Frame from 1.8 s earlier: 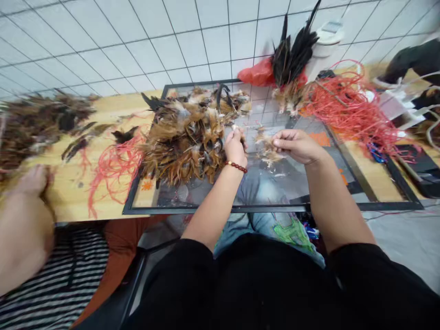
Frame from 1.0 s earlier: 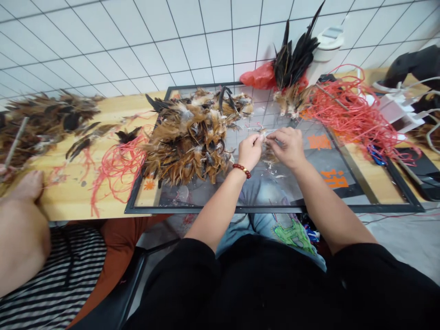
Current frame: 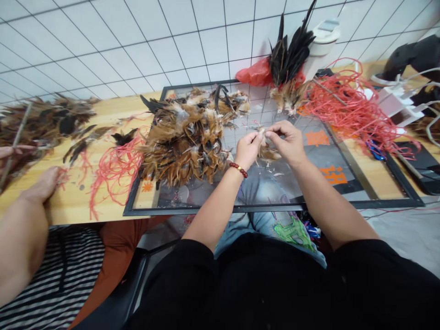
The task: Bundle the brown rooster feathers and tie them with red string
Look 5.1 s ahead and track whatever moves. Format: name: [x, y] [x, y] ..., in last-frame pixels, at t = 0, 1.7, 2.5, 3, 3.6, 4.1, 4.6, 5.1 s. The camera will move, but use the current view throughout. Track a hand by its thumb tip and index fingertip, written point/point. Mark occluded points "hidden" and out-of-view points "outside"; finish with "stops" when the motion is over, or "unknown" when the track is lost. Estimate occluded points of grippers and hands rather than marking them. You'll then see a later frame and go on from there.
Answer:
small bunch of brown feathers: [263, 140] [242, 138] [258, 140] [264, 144] [265, 145] [267, 145] [251, 139] [255, 139]

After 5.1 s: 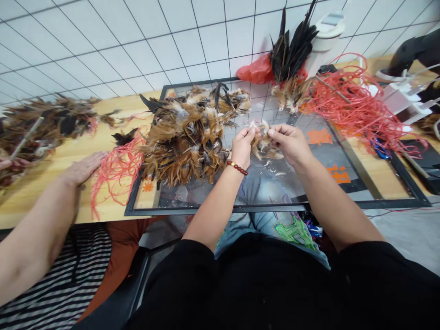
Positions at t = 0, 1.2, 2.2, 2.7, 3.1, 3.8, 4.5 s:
small bunch of brown feathers: [256, 138] [260, 142] [267, 141] [271, 143] [251, 137] [245, 136] [240, 136]
left hand: [257, 125]/[258, 131] [265, 128]/[264, 136] [273, 131]/[267, 141] [280, 137]/[275, 146] [251, 120]/[253, 130] [242, 120]/[245, 130] [234, 121]/[240, 129]
right hand: [265, 130]/[271, 136] [278, 126]/[276, 130] [267, 133]/[262, 131] [267, 130]/[271, 137] [281, 126]/[285, 131] [281, 120]/[285, 129] [268, 140]/[260, 134]

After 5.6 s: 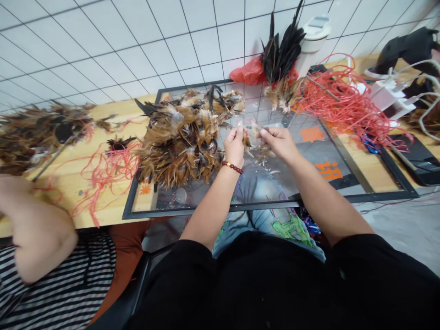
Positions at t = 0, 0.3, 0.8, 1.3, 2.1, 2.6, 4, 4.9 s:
small bunch of brown feathers: [245, 137] [251, 139] [251, 138] [254, 140] [247, 137] [240, 139] [262, 143] [245, 137]
left hand: [242, 124]/[245, 131] [251, 125]/[253, 131] [251, 126]/[253, 131] [256, 125]/[255, 134] [247, 122]/[248, 130] [238, 125]/[241, 130] [269, 131]/[266, 142] [246, 123]/[247, 132]
right hand: [258, 129]/[259, 142] [254, 133]/[260, 146] [249, 140]/[257, 147] [259, 125]/[263, 134] [268, 120]/[270, 125] [252, 139]/[259, 142] [261, 131]/[265, 135] [268, 136]/[267, 138]

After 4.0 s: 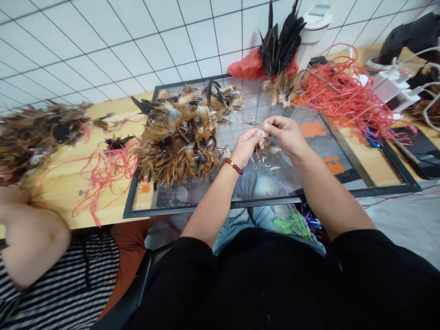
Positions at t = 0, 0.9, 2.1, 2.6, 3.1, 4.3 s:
small bunch of brown feathers: [261, 139] [244, 133] [252, 135] [247, 131] [243, 132] [257, 135]
left hand: [268, 126]/[265, 138] [245, 119]/[247, 128] [256, 123]/[256, 130] [250, 118]/[250, 127] [244, 116]/[246, 123] [261, 125]/[260, 133]
right hand: [260, 126]/[264, 130] [268, 132]/[266, 133] [260, 123]/[265, 128] [251, 141]/[257, 139] [250, 145]/[255, 146] [256, 124]/[261, 124]

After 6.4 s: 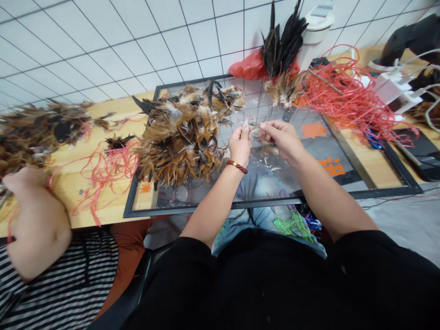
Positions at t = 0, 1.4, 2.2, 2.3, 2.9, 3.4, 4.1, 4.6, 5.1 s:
small bunch of brown feathers: [248, 134] [261, 142] [253, 133] [247, 132] [246, 133] [251, 136] [257, 137] [260, 136] [265, 140]
left hand: [250, 119]/[251, 130] [270, 129]/[265, 139] [253, 120]/[254, 130] [245, 118]/[247, 127] [244, 119]/[247, 127] [250, 119]/[252, 126] [262, 124]/[260, 133] [266, 127]/[264, 135] [273, 129]/[268, 139]
right hand: [257, 124]/[262, 132] [263, 127]/[260, 131] [269, 130]/[270, 132] [269, 132]/[270, 133] [258, 128]/[266, 132] [252, 133]/[260, 134] [258, 130]/[264, 131] [267, 118]/[272, 121] [261, 126]/[267, 134]

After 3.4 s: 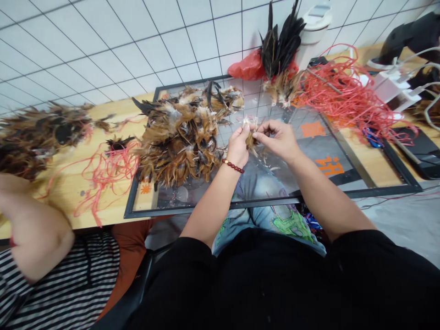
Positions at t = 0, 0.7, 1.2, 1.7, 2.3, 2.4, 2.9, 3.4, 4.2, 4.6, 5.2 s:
small bunch of brown feathers: [250, 136] [256, 137] [259, 136] [264, 140] [250, 133] [255, 136] [249, 134] [250, 134] [260, 135] [256, 134] [262, 139]
left hand: [249, 119]/[251, 126] [261, 124]/[260, 133] [265, 127]/[263, 135] [271, 129]/[267, 138] [253, 122]/[252, 131] [257, 126]/[257, 132] [249, 126]/[250, 125] [251, 122]/[252, 128] [263, 125]/[263, 130] [260, 124]/[257, 134] [265, 126]/[262, 136]
right hand: [251, 133]/[259, 134] [257, 130]/[263, 131] [266, 118]/[270, 121] [259, 126]/[266, 134] [263, 139]/[266, 140] [262, 124]/[263, 127] [255, 132]/[259, 125] [254, 130]/[259, 136] [255, 129]/[266, 125] [254, 133]/[257, 126] [262, 120]/[266, 128]

